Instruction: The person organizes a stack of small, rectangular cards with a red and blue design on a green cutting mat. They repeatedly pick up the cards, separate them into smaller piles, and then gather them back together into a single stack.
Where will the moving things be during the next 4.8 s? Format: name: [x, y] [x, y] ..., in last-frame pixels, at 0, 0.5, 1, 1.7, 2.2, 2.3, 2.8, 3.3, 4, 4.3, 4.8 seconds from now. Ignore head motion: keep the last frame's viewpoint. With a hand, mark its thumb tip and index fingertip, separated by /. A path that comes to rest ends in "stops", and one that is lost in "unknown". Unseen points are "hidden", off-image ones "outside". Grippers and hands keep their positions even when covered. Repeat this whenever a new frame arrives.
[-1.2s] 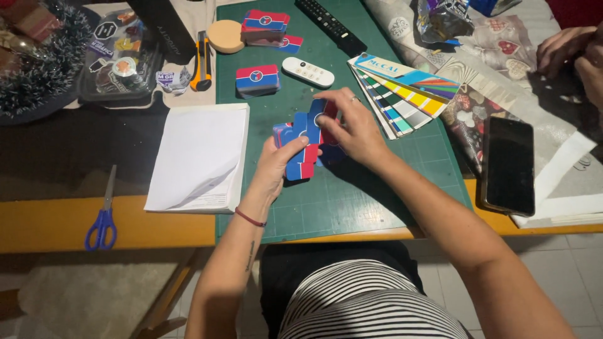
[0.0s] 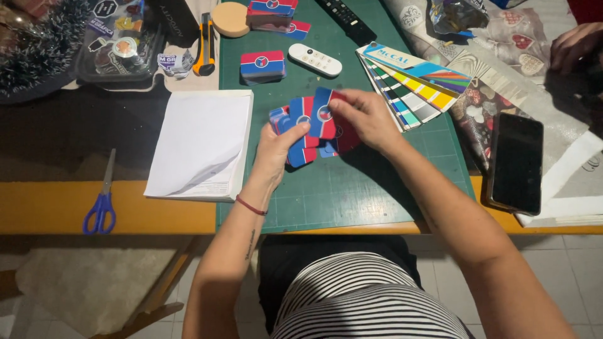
stack of red and blue cards: [298, 132] [288, 129] [293, 130] [294, 123] [287, 131] [284, 130] [302, 149] [305, 134] [294, 129] [291, 127] [289, 130]
red and blue card: [324, 113] [337, 131] hidden hidden hidden hidden hidden hidden hidden hidden hidden
red and blue card: hidden hidden hidden [299, 111] [332, 121] [331, 136] hidden hidden hidden hidden hidden
red and blue card: hidden hidden hidden hidden hidden hidden hidden hidden [328, 121] [333, 136] hidden
left hand: [315, 124]/[304, 116] [302, 119]/[293, 115] [305, 119]/[296, 116] [308, 114]/[299, 109] [291, 107]/[293, 107] [278, 101]/[289, 104] [293, 111]/[308, 112] [315, 136]/[311, 127] [310, 125]/[300, 116] [307, 123]/[295, 114] [301, 115]/[297, 116]
right hand: [326, 105]/[323, 108] [353, 111]/[356, 93] [341, 115]/[337, 103] [340, 110]/[339, 94] [332, 112]/[327, 100] [330, 126]/[329, 114] [297, 175]/[286, 110] [303, 152]/[309, 85] [328, 111]/[329, 116] [328, 126]/[334, 113] [321, 114]/[325, 120]

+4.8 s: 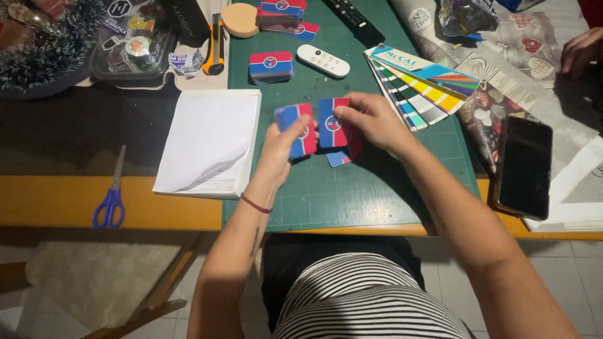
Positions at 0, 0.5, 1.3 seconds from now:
red and blue card: [334, 122] [342, 136] hidden
right hand: [329, 115]/[333, 121] [330, 110]/[335, 102] [341, 111]/[340, 107]

